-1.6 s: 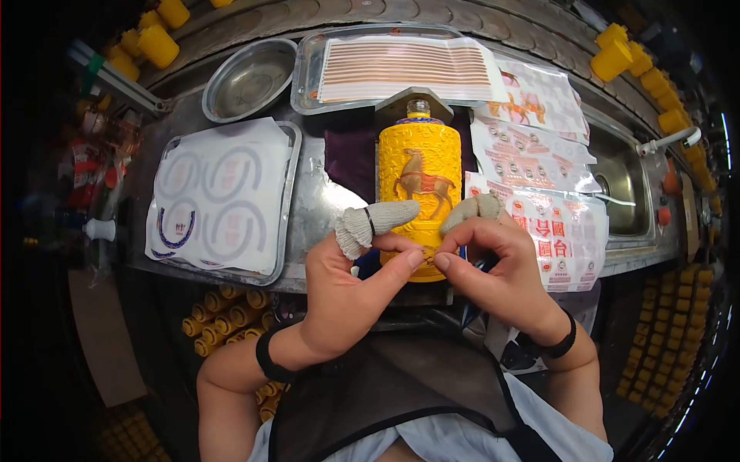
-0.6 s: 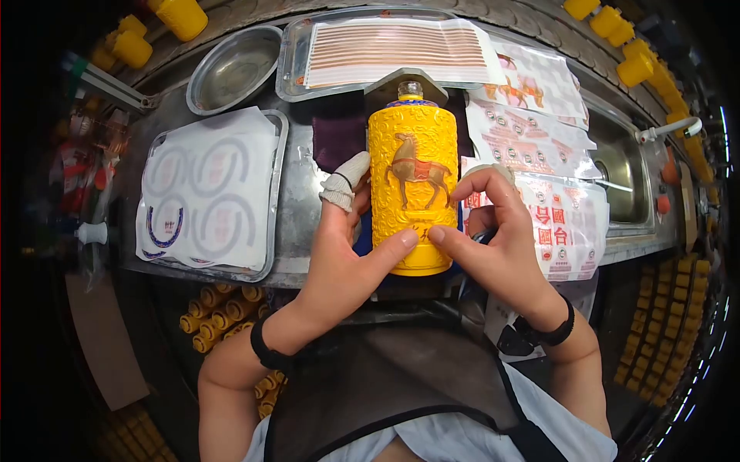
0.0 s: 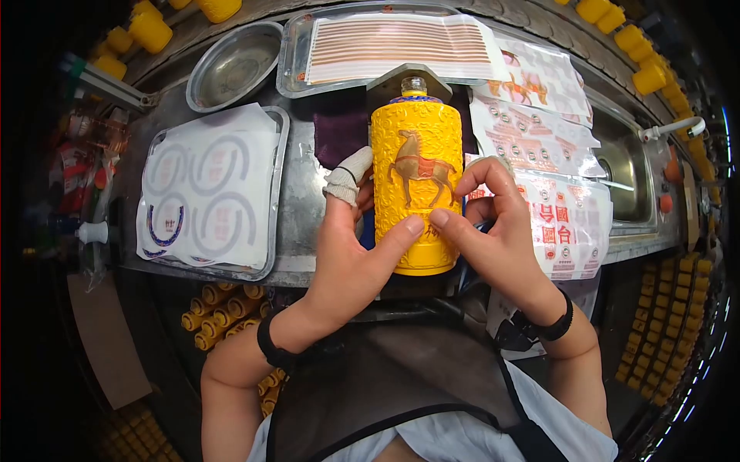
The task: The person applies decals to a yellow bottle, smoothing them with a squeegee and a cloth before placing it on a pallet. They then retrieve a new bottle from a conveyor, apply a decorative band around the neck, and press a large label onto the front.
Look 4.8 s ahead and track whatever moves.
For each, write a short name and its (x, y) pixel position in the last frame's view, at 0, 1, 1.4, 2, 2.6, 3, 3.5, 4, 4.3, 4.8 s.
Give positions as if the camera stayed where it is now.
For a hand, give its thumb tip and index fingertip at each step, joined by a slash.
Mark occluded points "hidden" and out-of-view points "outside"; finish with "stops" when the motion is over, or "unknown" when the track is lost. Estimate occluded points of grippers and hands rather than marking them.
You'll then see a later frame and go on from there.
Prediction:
blue squeegee: hidden hidden hidden hidden hidden hidden hidden hidden (511, 207) (496, 240)

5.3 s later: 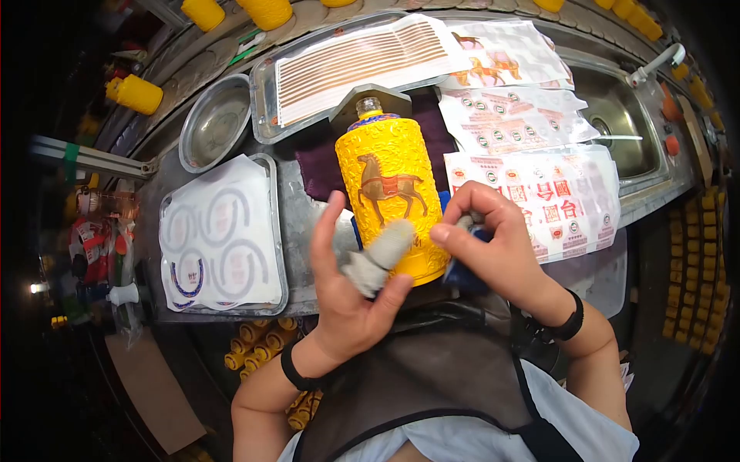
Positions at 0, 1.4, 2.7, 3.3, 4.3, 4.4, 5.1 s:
blue squeegee: (466, 260) hidden (475, 84) (477, 73) (481, 88) (479, 86) (467, 75)
small calligraphy decal: (414, 241) (395, 248) hidden hidden hidden hidden hidden
left hand: (404, 271)/(384, 223) (375, 298)/(363, 256) (304, 187)/(257, 131) (316, 92)/(310, 78) (295, 115)/(289, 108) (289, 112)/(285, 109) (283, 98)/(283, 75)
right hand: (437, 234)/(452, 223) (425, 281)/(413, 259) (450, 50)/(474, 49) (462, 41)/(473, 45) (453, 54)/(468, 59) (453, 52)/(466, 58) (452, 35)/(461, 39)

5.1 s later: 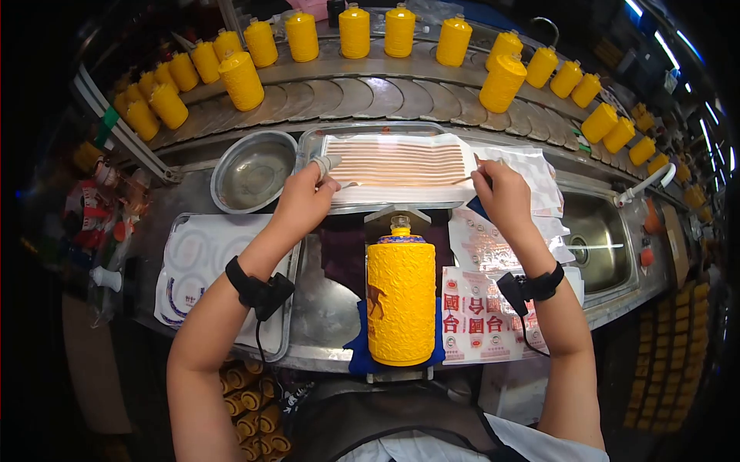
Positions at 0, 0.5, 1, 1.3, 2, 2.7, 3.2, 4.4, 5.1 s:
blue squeegee: (479, 208) (538, 287) (494, 396) (462, 412) (476, 387) (475, 382) (469, 378) (468, 378) (467, 385)
thin gold decal strip: (405, 186) (476, 232) (440, 344) (421, 388) (412, 359) (420, 357) (421, 356) (421, 356) (416, 358)
left hand: (331, 185)/(335, 162) (422, 243)/(432, 210) (420, 393)/(440, 382) (401, 393)/(416, 360) (373, 358)/(363, 321) (395, 358)/(374, 311) (384, 376)/(395, 364) (392, 362)/(402, 363) (387, 360)/(393, 357)
right hand: (478, 173)/(483, 176) (535, 226)/(530, 235) (498, 362)/(481, 350) (425, 397)/(425, 391) (451, 357)/(452, 360) (451, 352)/(455, 357) (450, 350)/(453, 353) (448, 351)/(450, 352) (443, 357)/(446, 356)

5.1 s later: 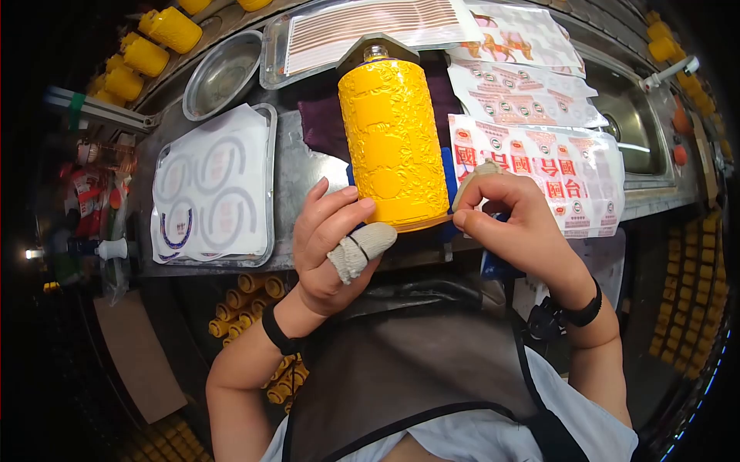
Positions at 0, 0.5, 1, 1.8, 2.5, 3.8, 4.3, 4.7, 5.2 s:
blue squeegee: (499, 263) (492, 263) (487, 259) (488, 260) (480, 261) (462, 263) (479, 258) hidden hidden
thin gold decal strip: (421, 224) (418, 227) (423, 226) (421, 225) (424, 224) (410, 226) (406, 227) (403, 228) (400, 229)
small calligraphy decal: hidden hidden hidden (431, 177) (400, 183) (366, 186) (364, 185) hidden hidden
left hand: (383, 234)/(384, 222) (389, 234)/(387, 228) (400, 232)/(395, 226) (392, 236)/(393, 229) (396, 238)/(400, 228) (381, 233)/(387, 223) (413, 237)/(432, 231) (417, 228)/(434, 168) (390, 224)/(348, 164)
right hand: (460, 219)/(465, 220) (456, 225)/(461, 223) (449, 219)/(457, 218) (454, 218)/(463, 217) (452, 219)/(458, 220) (426, 226)/(444, 201) (463, 216)/(461, 202) (438, 262)/(416, 254) (471, 244)/(453, 240)

